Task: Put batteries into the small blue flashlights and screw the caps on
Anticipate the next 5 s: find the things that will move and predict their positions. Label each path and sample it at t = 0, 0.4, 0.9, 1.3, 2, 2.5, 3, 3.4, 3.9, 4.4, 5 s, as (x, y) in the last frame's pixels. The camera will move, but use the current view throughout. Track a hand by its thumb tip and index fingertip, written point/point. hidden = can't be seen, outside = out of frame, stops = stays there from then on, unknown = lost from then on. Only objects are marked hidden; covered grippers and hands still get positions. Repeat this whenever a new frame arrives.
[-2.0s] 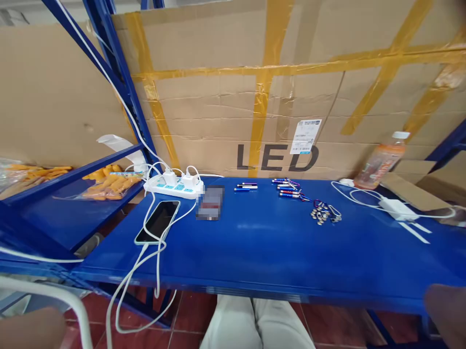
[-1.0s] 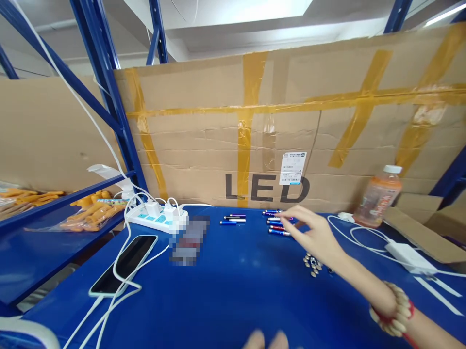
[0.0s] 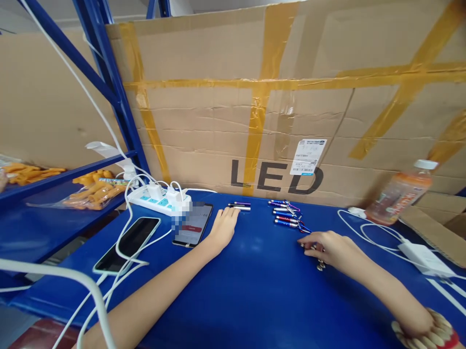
small blue flashlight body: hidden hidden (265, 242) (268, 249) (263, 240) (262, 234) (274, 246) (272, 244) (272, 247) (273, 250) (264, 242)
silver button battery: hidden hidden hidden hidden hidden hidden (292, 244) (281, 243) (280, 247) (279, 250) hidden
left hand: (233, 218)/(239, 211) (225, 218)/(230, 217) (269, 246)/(267, 241) (274, 253)/(275, 246) (265, 242)/(268, 237) (264, 237)/(266, 232) (272, 249)/(281, 245) (271, 249)/(277, 246) (273, 252)/(276, 245) (274, 253)/(277, 249) (270, 248)/(268, 240)
right hand: (308, 249)/(298, 245) (293, 247)/(289, 245) (287, 246)/(279, 241) (284, 255)/(278, 251) (306, 235)/(302, 234) (304, 243)/(300, 244) (295, 243)/(295, 242) (286, 244)/(282, 241) (286, 251)/(284, 250) (286, 252)/(281, 254) (298, 236)/(293, 233)

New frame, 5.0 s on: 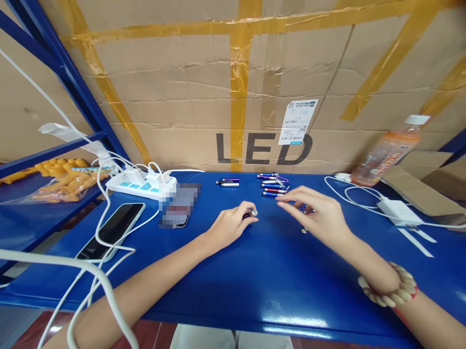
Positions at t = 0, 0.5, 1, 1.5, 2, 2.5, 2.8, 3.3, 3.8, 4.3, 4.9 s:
small blue flashlight body: (250, 214) (255, 220) (257, 220) (256, 221) (256, 219) (255, 220) (256, 221) (256, 220) (258, 223) (259, 219) (265, 221)
silver button battery: hidden hidden (279, 219) (261, 221) hidden hidden hidden hidden hidden hidden hidden
flashlight end cap with clip: hidden hidden hidden hidden hidden hidden hidden (289, 211) (280, 212) (268, 212) (271, 221)
left hand: (256, 219)/(254, 212) (260, 225)/(259, 218) (258, 223)/(261, 220) (258, 224)/(261, 219) (259, 224)/(260, 218) (258, 223)/(258, 219) (259, 224)/(260, 220) (259, 224)/(260, 220) (261, 228)/(262, 223) (260, 223)/(263, 218) (263, 224)/(270, 216)
right hand: (283, 204)/(277, 202) (302, 213)/(302, 212) (282, 217)/(282, 217) (266, 225)/(264, 224) (310, 210)/(306, 207) (325, 223)/(319, 221) (325, 219)/(316, 218) (286, 211)/(280, 210) (274, 209)/(267, 212) (273, 213)/(264, 209) (270, 218)/(267, 208)

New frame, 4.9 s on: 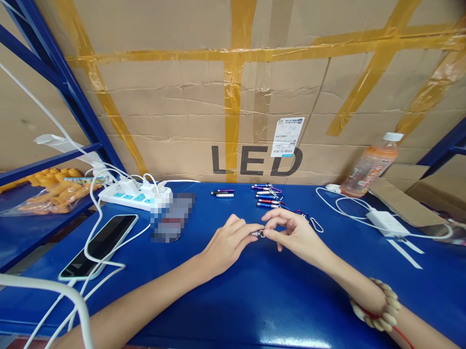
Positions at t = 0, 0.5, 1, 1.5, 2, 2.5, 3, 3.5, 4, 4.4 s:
left hand: (255, 237)/(262, 228) (255, 235)/(261, 236) (255, 241)/(255, 244) (255, 239)/(254, 240) (254, 233)/(261, 230) (258, 238)/(268, 238) (256, 237)/(261, 234) (250, 235)/(255, 234) (250, 239)/(252, 237) (254, 242)/(250, 241)
right hand: (262, 230)/(260, 220) (262, 239)/(261, 239) (261, 245)/(265, 247) (258, 241)/(265, 243) (257, 235)/(262, 235) (266, 241)/(264, 244) (263, 238)/(262, 244) (257, 238)/(266, 240) (266, 234)/(271, 239) (254, 241)/(258, 246)

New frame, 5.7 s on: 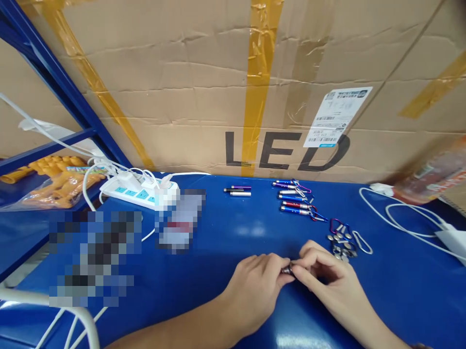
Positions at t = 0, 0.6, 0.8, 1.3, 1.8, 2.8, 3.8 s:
small blue flashlight body: (285, 270) (286, 270) (282, 267) (279, 260) (283, 268) (287, 274) (277, 256)
flashlight end cap with clip: (291, 268) (293, 269) (290, 266) (289, 261) (298, 270) (296, 274) (287, 258)
left hand: (290, 275)/(287, 270) (288, 275)/(286, 272) (287, 273)/(286, 267) (281, 265)/(285, 260) (281, 269)/(288, 269) (286, 276)/(287, 283) (280, 260)/(286, 253)
right hand: (292, 267)/(299, 277) (291, 266)/(291, 265) (293, 268)/(291, 269) (296, 270)/(288, 260) (301, 278)/(297, 265) (293, 279)/(310, 285) (296, 262)/(289, 258)

